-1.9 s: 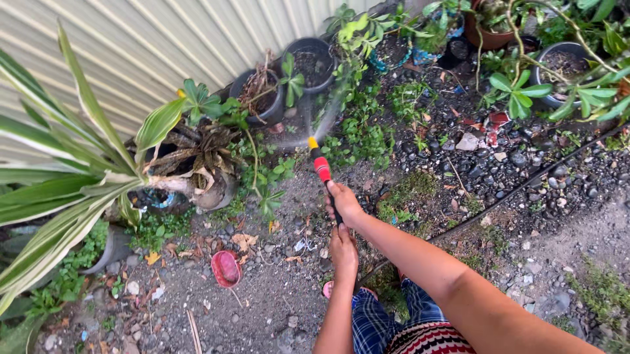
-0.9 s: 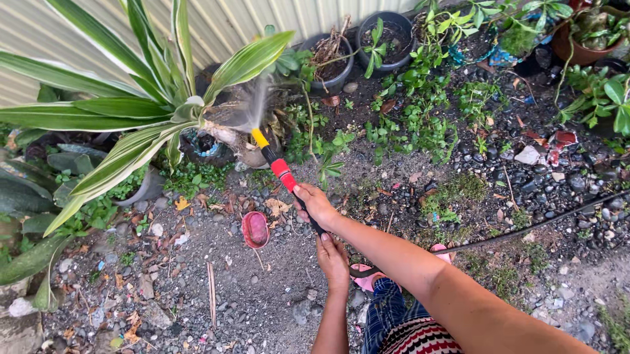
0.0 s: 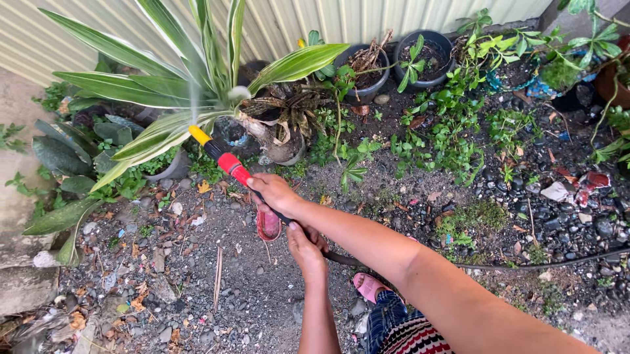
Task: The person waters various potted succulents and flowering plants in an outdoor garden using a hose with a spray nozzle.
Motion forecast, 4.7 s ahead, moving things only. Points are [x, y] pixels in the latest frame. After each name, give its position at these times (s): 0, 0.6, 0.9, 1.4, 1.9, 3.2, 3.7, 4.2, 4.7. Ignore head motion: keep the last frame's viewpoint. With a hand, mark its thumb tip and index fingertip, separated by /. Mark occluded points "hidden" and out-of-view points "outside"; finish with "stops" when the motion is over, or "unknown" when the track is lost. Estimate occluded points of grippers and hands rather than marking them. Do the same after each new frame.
black garden hose with red and yellow spray nozzle: [235, 169] [244, 153] [244, 165] [240, 164] [272, 135] [266, 162] [339, 173] [339, 163] [332, 171]
left hand: [291, 223]/[305, 228] [299, 206]/[314, 210] [309, 208]/[322, 210] [312, 209]/[326, 210] [330, 198]/[345, 203] [337, 203]/[351, 205] [386, 208]/[397, 215] [384, 207]/[394, 213] [379, 211]/[390, 218]
right hand: [250, 179]/[249, 188] [257, 162]/[257, 172] [256, 169]/[256, 181] [257, 170]/[257, 181] [286, 147]/[284, 157] [282, 167]/[283, 175] [346, 175]/[349, 183] [348, 169]/[351, 176] [343, 174]/[341, 183]

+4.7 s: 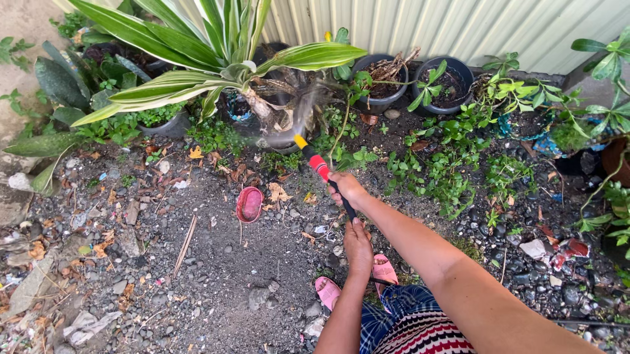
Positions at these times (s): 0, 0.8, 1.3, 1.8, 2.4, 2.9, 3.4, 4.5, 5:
black garden hose with red and yellow spray nozzle: [321, 168] [328, 169] [336, 168] [335, 168] [322, 165] [303, 162] [336, 155] [401, 152] [307, 148]
left hand: [355, 218]/[363, 227] [349, 224]/[358, 235] [352, 225]/[358, 235] [348, 226]/[355, 238] [341, 223]/[348, 235] [323, 220]/[331, 231] [338, 216]/[342, 230] [376, 203]/[373, 219] [306, 208]/[310, 224]
right hand: [330, 174]/[327, 182] [332, 178]/[333, 182] [341, 175]/[335, 182] [339, 176]/[332, 183] [329, 172]/[322, 180] [309, 171]/[304, 178] [339, 165]/[336, 170] [396, 161]/[391, 164] [308, 157]/[304, 163]

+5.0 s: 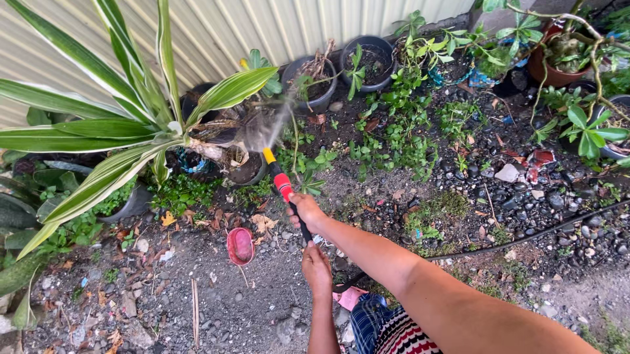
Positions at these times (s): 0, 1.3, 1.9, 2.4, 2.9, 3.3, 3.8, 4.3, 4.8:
black garden hose with red and yellow spray nozzle: [285, 187] [362, 168] [296, 200] [280, 207] [271, 214] [285, 240] [275, 227] [283, 204] [365, 163]
left hand: [309, 243]/[320, 256] [361, 230]/[365, 247] [318, 260]/[329, 272] [303, 262]/[315, 274] [295, 270]/[306, 282] [295, 302]/[302, 313] [299, 284]/[309, 298] [310, 260]/[320, 273] [370, 220]/[375, 232]
right hand: [290, 195]/[288, 202] [363, 178]/[357, 183] [302, 208]/[301, 215] [286, 214]/[284, 220] [278, 224]/[277, 231] [289, 251]/[288, 257] [282, 235]/[281, 242] [290, 212]/[289, 219] [368, 171]/[362, 176]

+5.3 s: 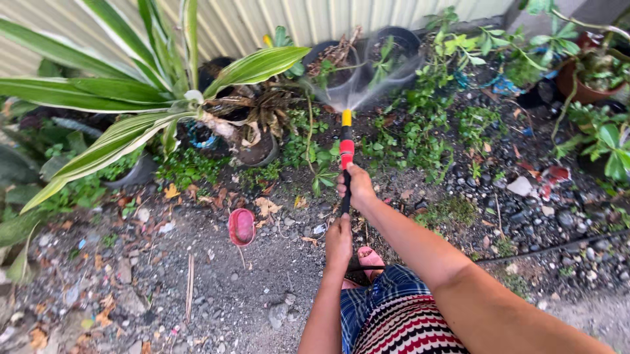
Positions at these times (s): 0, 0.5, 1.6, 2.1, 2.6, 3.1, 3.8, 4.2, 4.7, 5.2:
black garden hose with red and yellow spray nozzle: [346, 154] [299, 163] [241, 199] [197, 212] [143, 234] [98, 236] [90, 230] [109, 220] [126, 210] [107, 201]
left hand: [345, 213]/[350, 228] [313, 223]/[322, 238] [253, 256]/[260, 269] [218, 269]/[229, 280] [179, 269]/[194, 272] [136, 272]/[152, 271] [114, 269]/[126, 271] [132, 260]/[143, 266] [143, 251]/[153, 258] [132, 243]/[144, 250]
right hand: [349, 163]/[341, 168] [304, 171]/[299, 177] [245, 208]/[241, 213] [204, 221]/[204, 226] [155, 236]/[158, 242] [109, 240]/[111, 246] [101, 234]/[102, 241] [117, 225]/[118, 231] [134, 215]/[133, 222] [116, 206]/[119, 212]

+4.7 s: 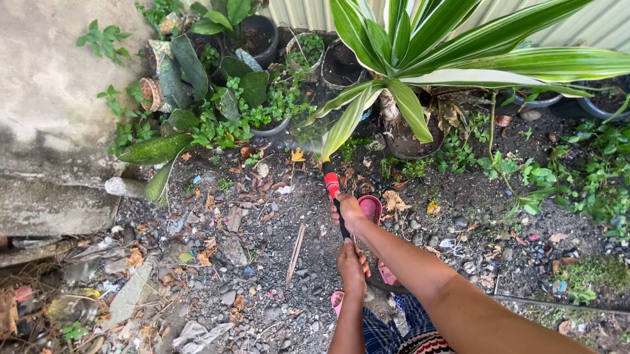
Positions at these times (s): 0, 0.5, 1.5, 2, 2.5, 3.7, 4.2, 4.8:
black garden hose with red and yellow spray nozzle: [333, 186] [332, 174] [302, 184] [286, 199] [280, 191] [274, 199] [271, 175] [295, 157]
left hand: [347, 241]/[357, 254] [351, 233]/[361, 245] [331, 237]/[345, 246] [326, 242]/[342, 247] [324, 232]/[340, 235] [320, 228]/[337, 226] [307, 210]/[325, 214] [327, 199]/[343, 200]
right hand: [335, 193]/[332, 201] [337, 181]/[336, 188] [309, 191]/[304, 199] [293, 203]/[290, 209] [288, 197]/[288, 201] [280, 203]/[283, 210] [277, 180]/[277, 184] [301, 166]/[300, 168]

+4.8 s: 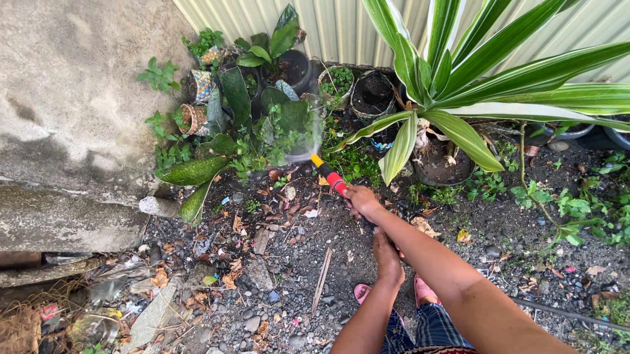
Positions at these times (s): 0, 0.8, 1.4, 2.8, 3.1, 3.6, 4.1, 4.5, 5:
black garden hose with red and yellow spray nozzle: [338, 184] [348, 185] [350, 189] [381, 199] [374, 204] [363, 213] [358, 211] [361, 208] [386, 191]
left hand: [375, 228]/[392, 229] [397, 229]/[413, 223] [403, 226]/[418, 224] [433, 238]/[452, 241] [424, 241]/[440, 241] [415, 243]/[431, 245] [417, 241]/[434, 240] [419, 241]/[436, 243] [430, 234]/[446, 241]
right hand: [343, 193]/[341, 194] [359, 193]/[354, 194] [362, 194]/[361, 199] [383, 206]/[384, 212] [378, 210]/[378, 218] [365, 217]/[366, 222] [367, 217]/[360, 217] [370, 213]/[368, 219] [392, 199]/[391, 202]

